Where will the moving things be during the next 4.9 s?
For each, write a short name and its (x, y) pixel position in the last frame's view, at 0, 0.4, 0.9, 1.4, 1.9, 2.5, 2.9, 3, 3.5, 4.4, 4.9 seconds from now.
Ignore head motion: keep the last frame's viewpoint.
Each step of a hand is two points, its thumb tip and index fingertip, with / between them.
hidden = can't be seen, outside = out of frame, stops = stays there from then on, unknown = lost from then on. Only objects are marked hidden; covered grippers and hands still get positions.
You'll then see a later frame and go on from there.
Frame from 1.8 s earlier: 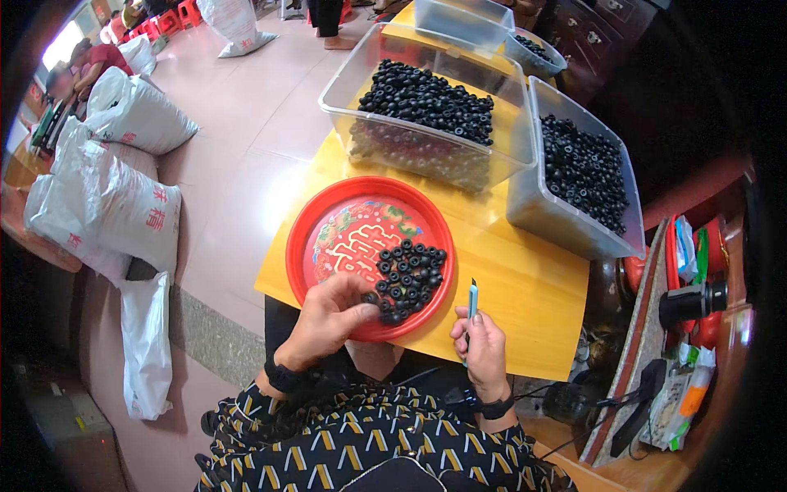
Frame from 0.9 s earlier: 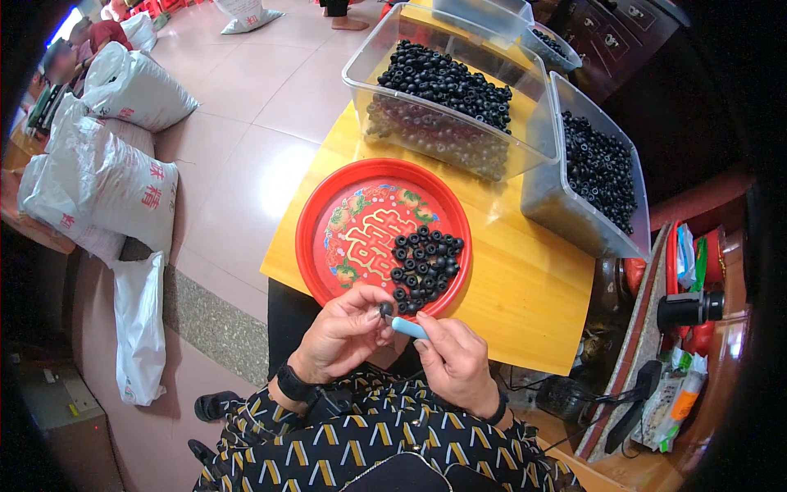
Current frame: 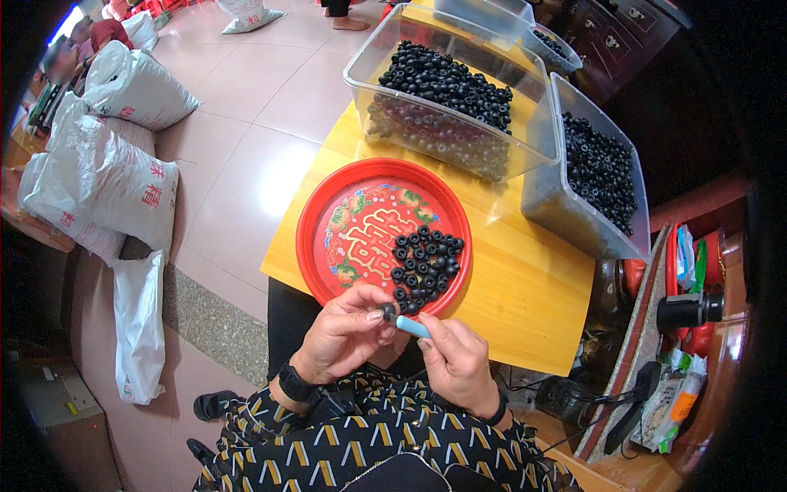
light blue utility knife: (418, 330) (421, 330) (476, 290) (437, 317) (450, 321) (442, 330) (432, 331) (433, 328) (465, 298) (484, 313) (489, 306)
small black plastic wheel: (389, 312) (392, 314) (400, 332) (414, 333) (430, 327) (405, 311) (405, 311) (406, 311) (415, 337) (472, 252) hidden
left hand: (375, 314)/(384, 296) (378, 315)/(387, 299) (388, 337)/(399, 323) (403, 331)/(412, 319) (416, 326)/(429, 313) (393, 307)/(407, 295) (391, 304)/(400, 301) (391, 304)/(401, 301) (401, 327)/(413, 322) (463, 242)/(472, 246) (402, 264)/(401, 257)
right hand: (423, 344)/(427, 315) (425, 343)/(428, 315) (471, 303)/(474, 282) (422, 329)/(418, 313) (441, 334)/(436, 314) (442, 341)/(444, 316) (437, 342)/(439, 317) (436, 342)/(440, 317) (464, 312)/(468, 291) (479, 315)/(463, 312) (489, 307)/(473, 306)

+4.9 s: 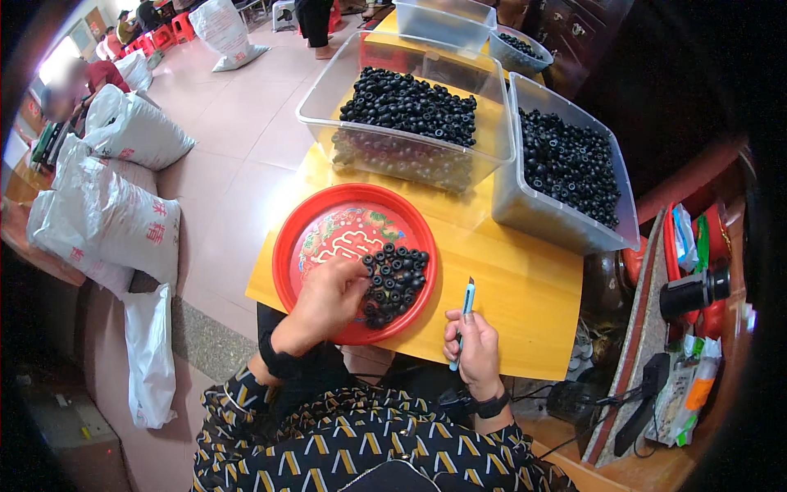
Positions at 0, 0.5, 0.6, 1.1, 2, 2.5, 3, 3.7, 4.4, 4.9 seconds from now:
light blue utility knife: (466, 315) (464, 318) (460, 319) (395, 340) (379, 345) (388, 326) (402, 332) (455, 324) stops
small black plastic wheel: hidden (362, 293) (365, 302) (342, 327) (344, 334) (348, 343) (360, 338) (422, 232) hidden hidden
left hand: (368, 280)/(368, 274) (363, 300)/(360, 291) (366, 309)/(364, 300) (337, 334)/(341, 317) (335, 337)/(342, 324) (343, 346)/(350, 333) (351, 339)/(360, 334) (409, 224)/(411, 231) (361, 285)/(371, 265) (356, 297)/(360, 287)
right hand: (465, 316)/(450, 317) (464, 319)/(450, 315) (459, 323)/(446, 315) (400, 352)/(393, 326) (386, 359)/(380, 330) (405, 335)/(402, 309) (391, 336)/(395, 316) (449, 326)/(435, 323) stops

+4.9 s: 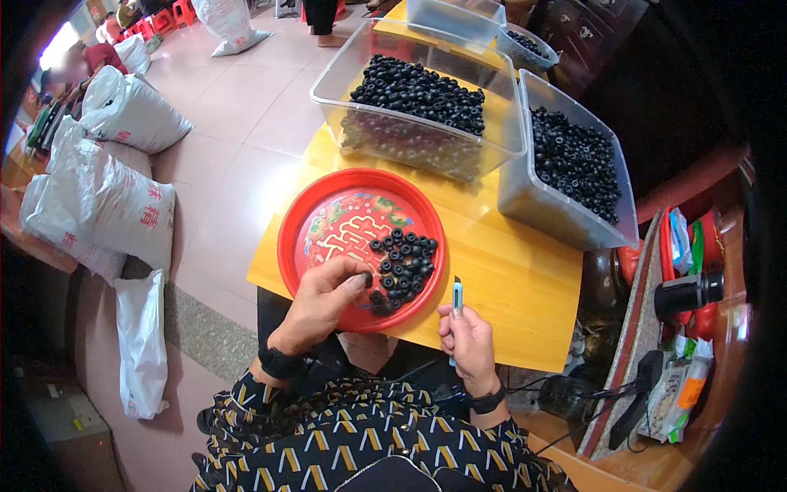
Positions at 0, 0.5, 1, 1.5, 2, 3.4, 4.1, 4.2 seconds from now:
light blue utility knife: (456, 312) (431, 321) (379, 327) (389, 335) (390, 334) (408, 321) (457, 314) (455, 313)
small black plastic wheel: (366, 280) (354, 311) (365, 320) (356, 317) (359, 320) (387, 333) hidden hidden
left hand: (364, 283)/(368, 274) (344, 317)/(350, 300) (355, 323)/(368, 307) (343, 318)/(353, 304) (345, 319)/(354, 309) (376, 331)/(386, 323) (413, 145)/(421, 136) (409, 169)/(414, 159)
right hand: (453, 312)/(439, 312) (432, 327)/(424, 315) (381, 341)/(375, 314) (392, 348)/(390, 320) (395, 349)/(394, 322) (393, 332)/(387, 317) (450, 315)/(439, 316) (453, 316)/(442, 316)

